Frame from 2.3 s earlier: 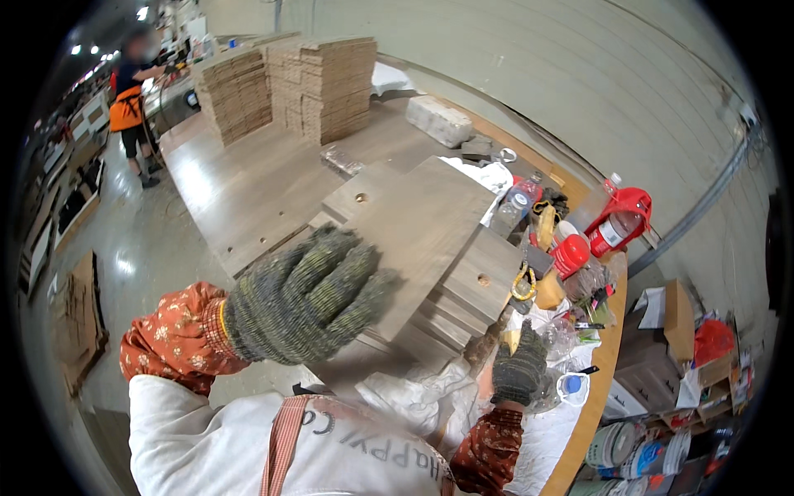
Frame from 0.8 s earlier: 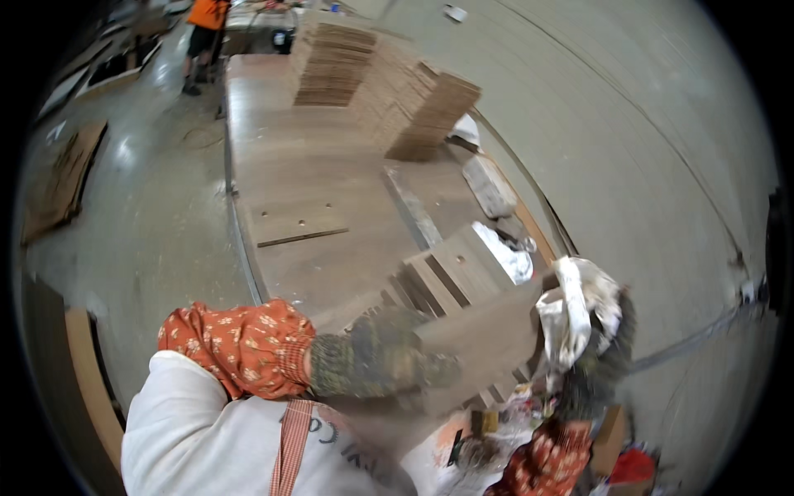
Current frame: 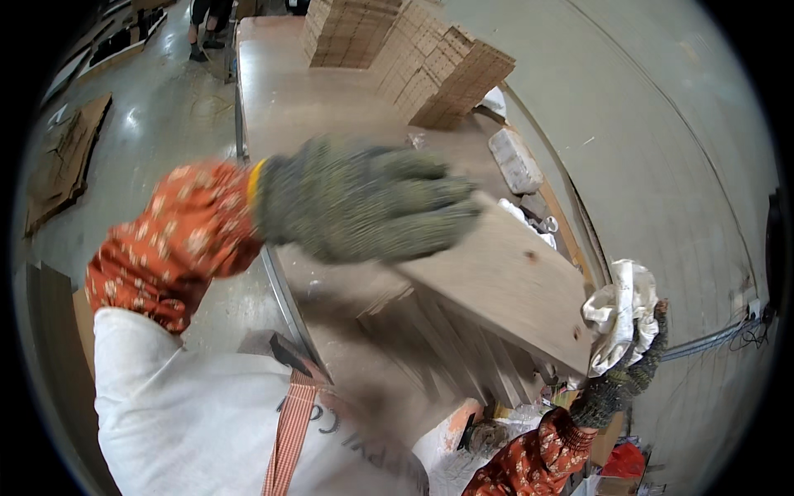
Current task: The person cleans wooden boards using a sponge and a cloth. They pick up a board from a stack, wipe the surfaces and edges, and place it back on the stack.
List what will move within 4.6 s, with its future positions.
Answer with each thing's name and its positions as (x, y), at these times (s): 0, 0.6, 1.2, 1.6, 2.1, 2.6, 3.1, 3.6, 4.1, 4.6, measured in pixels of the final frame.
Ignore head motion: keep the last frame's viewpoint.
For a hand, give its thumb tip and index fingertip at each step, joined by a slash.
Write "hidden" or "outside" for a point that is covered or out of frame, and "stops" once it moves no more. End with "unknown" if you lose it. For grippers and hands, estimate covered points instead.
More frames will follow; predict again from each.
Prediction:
wooden board with drilled holes: (496, 273) (500, 264) (302, 154) (319, 194) (311, 191) (418, 284) stops
wooden board with drilled holes: (519, 269) (519, 269) (519, 269) (519, 269) (519, 269) (519, 269) (533, 335) (512, 328) (521, 325) (521, 325)
crumpled off-white cloth: (620, 315) (555, 310) (549, 303) (608, 376) (456, 456) (391, 408) (395, 413) stops
yellow sponge: (503, 414) (503, 414) (503, 414) (503, 414) (503, 414) (503, 414) (502, 409) (502, 405) (528, 366) (527, 369)
left hand: (411, 231)/(468, 215) (475, 263)/(482, 237) (304, 116)/(324, 102) (348, 172)/(343, 148) (328, 206)/(362, 153) (458, 313)/(556, 281) (491, 311)/(544, 274) (503, 279)/(518, 258) (518, 288)/(532, 278) (503, 301)/(531, 297)
right hand: (611, 296)/(632, 271) (575, 325)/(593, 294) (570, 323)/(595, 298) (566, 377)/(599, 362) (477, 470)/(501, 469) (395, 425)/(424, 410) (489, 402)/(500, 397) (486, 407)/(510, 402) (472, 389)/(549, 362) (474, 387)/(549, 362)

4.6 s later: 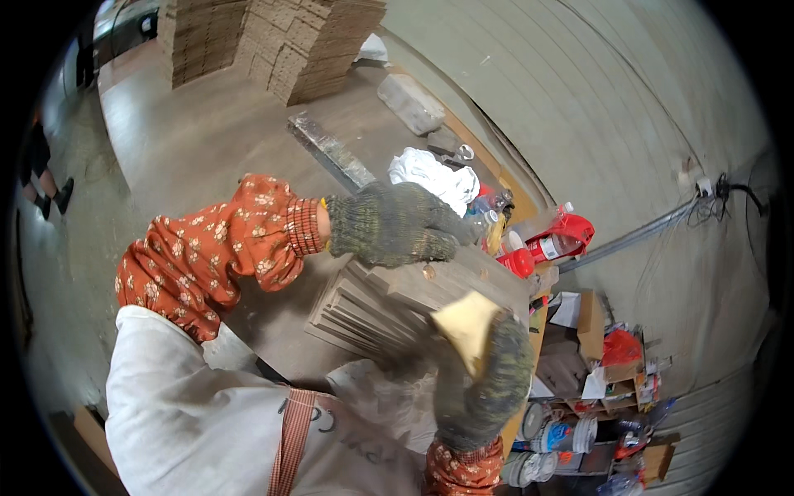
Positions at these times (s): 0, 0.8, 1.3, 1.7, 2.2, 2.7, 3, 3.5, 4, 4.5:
wooden board with drilled holes: (453, 280) (453, 280) (453, 280) (457, 273) (465, 285) (455, 283) (462, 275) (469, 280) (475, 285) (458, 291)
yellow sponge: (468, 325) (397, 306) (520, 346) (549, 358) (540, 349) (540, 329) (525, 315) (560, 326) (532, 334) (520, 339)
left hand: (430, 257)/(456, 243) (426, 243)/(454, 230) (428, 235)/(443, 224) (426, 274)/(453, 232) (393, 314)/(457, 254) (375, 291)/(440, 263) (409, 300)/(447, 248) (386, 281)/(438, 245) (420, 312)/(474, 253) (392, 291)/(471, 251)
right hand: (431, 348)/(489, 308) (380, 319)/(431, 273) (498, 356)/(543, 340) (535, 361)/(569, 355) (520, 355)/(559, 345) (516, 330)/(558, 327) (487, 321)/(538, 301) (542, 323)/(570, 317) (508, 340)/(545, 326) (488, 351)/(529, 325)

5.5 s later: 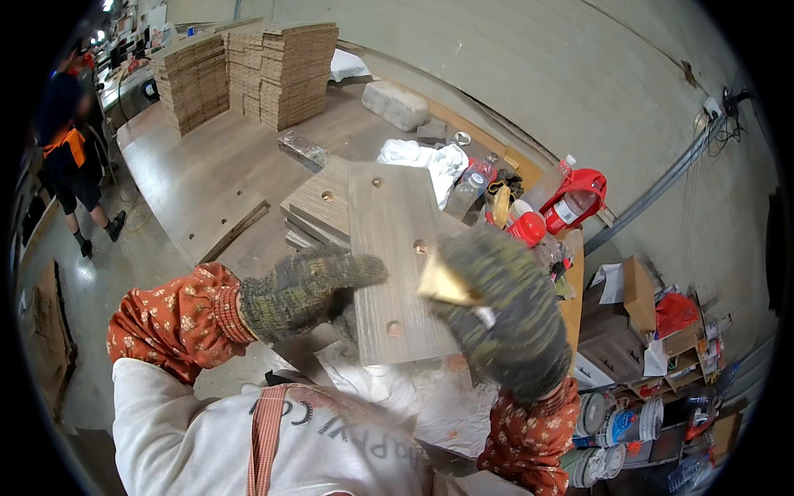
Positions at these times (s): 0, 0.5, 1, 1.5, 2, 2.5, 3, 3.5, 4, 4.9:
wooden board with drilled holes: (399, 263) (379, 257) (361, 256) (365, 240) (395, 226) (393, 240) (372, 232) (407, 251) (394, 254) (379, 239)
yellow sponge: (442, 280) (409, 207) (407, 146) (401, 243) (409, 325) (534, 316) (503, 317) (424, 338) (469, 301) (514, 214)
left hand: (366, 283)/(378, 262) (340, 301)/(365, 275) (315, 287)/(331, 262) (316, 274)/(340, 255) (352, 309)/(396, 267) (374, 282)/(364, 262) (313, 308)/(341, 225) (346, 301)/(384, 269) (315, 277)/(358, 270) (296, 268)/(332, 240)
right hand: (437, 305)/(446, 245) (417, 240)/(421, 182) (405, 176)/(404, 129) (423, 307)/(423, 234) (409, 350)/(410, 308) (502, 336)/(554, 305) (462, 347)/(522, 307) (380, 367)/(386, 326) (420, 326)/(429, 279) (468, 226)/(506, 179)

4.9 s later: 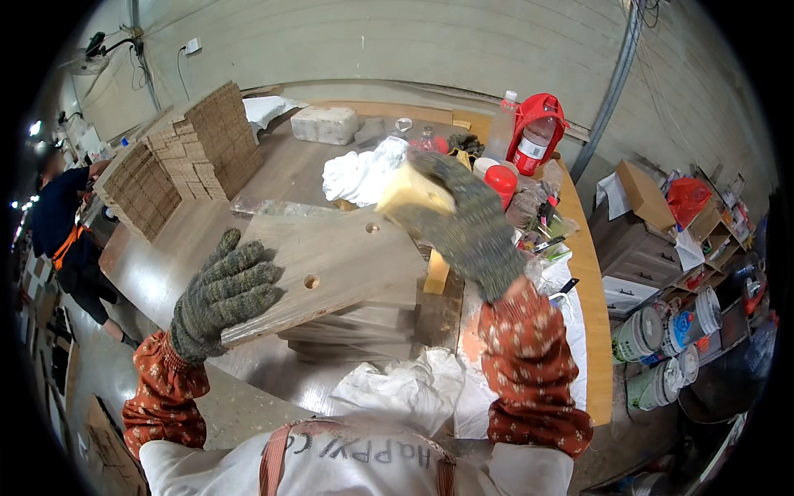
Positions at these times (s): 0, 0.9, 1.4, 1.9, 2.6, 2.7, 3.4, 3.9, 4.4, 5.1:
wooden board with drilled holes: (320, 273) (322, 266) (335, 267) (327, 271) (336, 264) (344, 264) (331, 259) (319, 263) (336, 266) (343, 269)
crumpled off-white cloth: (399, 389) (399, 389) (436, 363) (311, 269) (349, 208) (315, 240) (475, 183) (324, 186) (373, 180) (377, 216)
yellow sponge: (412, 193) (492, 299) stops
left hand: (257, 331)/(277, 293) (270, 316)/(283, 261) (293, 314)/(305, 261) (287, 315)/(305, 271) (293, 323)/(312, 271) (296, 326)/(313, 269) (318, 363)/(313, 274) (309, 354)/(303, 277) (303, 341)/(314, 247) (320, 309)/(334, 250)
right hand: (401, 219)/(420, 153) (407, 397)/(430, 352) (494, 365)/(508, 332) (375, 264)/(360, 210) (390, 236)/(381, 190) (378, 255)/(368, 200) (533, 176)/(536, 157) (356, 200)/(355, 161) (416, 198)/(431, 137) (421, 224)/(430, 170)

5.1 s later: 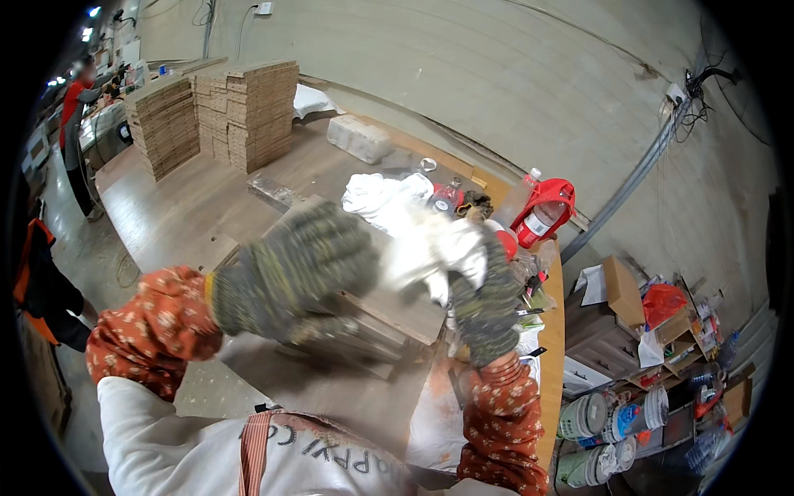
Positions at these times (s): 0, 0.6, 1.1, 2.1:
crumpled off-white cloth: (432, 250) (454, 299) (451, 381) (393, 387)
yellow sponge: (472, 347) (472, 347) (472, 347) (468, 326)
left hand: (337, 312)/(372, 264) (362, 305)/(407, 241) (363, 325)/(410, 244) (363, 331)/(408, 247)
right hand: (449, 266)/(469, 224) (469, 301)/(490, 272) (447, 392)/(472, 370) (464, 332)/(491, 307)

